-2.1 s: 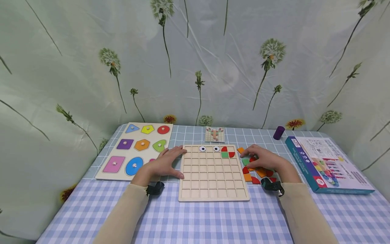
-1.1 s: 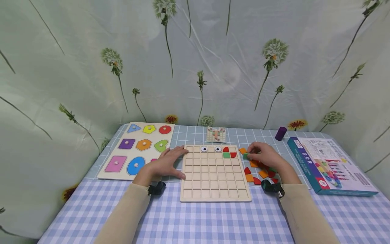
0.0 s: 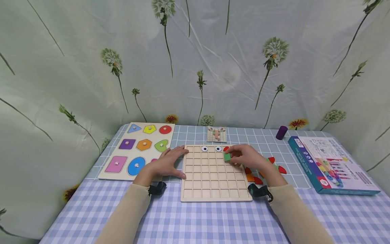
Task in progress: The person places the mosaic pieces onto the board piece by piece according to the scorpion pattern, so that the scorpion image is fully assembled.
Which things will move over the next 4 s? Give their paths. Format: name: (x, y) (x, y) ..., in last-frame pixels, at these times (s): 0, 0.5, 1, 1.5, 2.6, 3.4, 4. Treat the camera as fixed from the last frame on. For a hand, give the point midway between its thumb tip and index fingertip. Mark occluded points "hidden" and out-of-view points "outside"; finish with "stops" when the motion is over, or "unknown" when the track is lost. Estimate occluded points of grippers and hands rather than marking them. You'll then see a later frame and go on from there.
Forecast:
green square mosaic tile: (227, 157) (224, 160) (220, 162) stops
right hand: (226, 158) (222, 162) (220, 163) (221, 160) (244, 152) (252, 161) (255, 158)

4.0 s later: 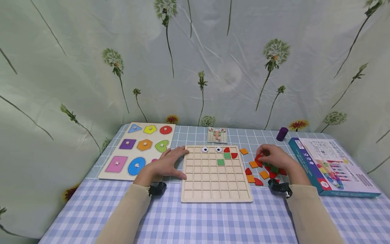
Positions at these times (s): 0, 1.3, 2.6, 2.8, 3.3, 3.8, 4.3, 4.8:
red quarter-circle mosaic tile: (259, 157) (236, 151) (221, 154) stops
right hand: (255, 159) (234, 149) (221, 153) (220, 153) (219, 153) (218, 157) (221, 156) (235, 148)

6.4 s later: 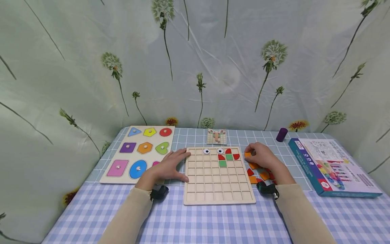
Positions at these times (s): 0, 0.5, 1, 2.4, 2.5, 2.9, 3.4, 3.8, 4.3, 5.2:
orange square mosaic tile: (247, 155) (234, 146) (221, 152) (214, 158) stops
right hand: (244, 157) (231, 147) (219, 152) (211, 159) (211, 158) (211, 158) (220, 152) (232, 154) (244, 158) (249, 164)

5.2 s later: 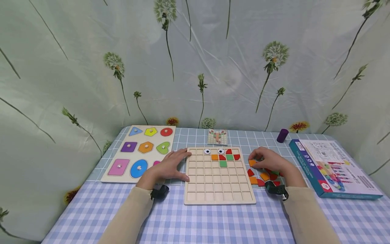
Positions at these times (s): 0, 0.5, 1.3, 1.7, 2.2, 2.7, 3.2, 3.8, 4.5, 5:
orange square mosaic tile: (252, 162) (249, 157) (237, 156) (231, 158) (224, 160) (221, 162) (220, 163) (217, 164) stops
right hand: (249, 164) (246, 157) (235, 157) (229, 158) (222, 161) (218, 164) (218, 164) (217, 165) (216, 164) (224, 160)

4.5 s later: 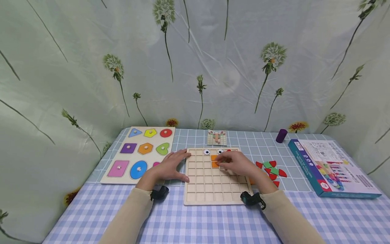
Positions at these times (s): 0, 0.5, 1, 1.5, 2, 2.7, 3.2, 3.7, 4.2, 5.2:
red quarter-circle mosaic tile: (250, 173) (250, 173) (250, 173) (250, 173) (248, 170) (244, 160) (234, 155) (222, 154) (213, 156) (207, 158)
right hand: (216, 165) (224, 161) (239, 164) (247, 172) (247, 171) (240, 160) (232, 154) (219, 153) (212, 155) (206, 156)

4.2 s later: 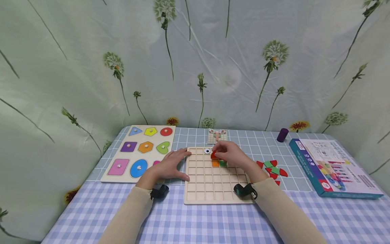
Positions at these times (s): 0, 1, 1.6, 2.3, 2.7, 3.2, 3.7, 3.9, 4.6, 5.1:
green square mosaic tile: (268, 164) (268, 164) (268, 164) (268, 164) (268, 164) (268, 164) (268, 164) (267, 163) (263, 160) (256, 156)
right hand: (212, 154) (206, 156) (207, 158) (217, 160) (232, 160) (249, 159) (262, 162) (264, 165) (262, 163) (255, 155)

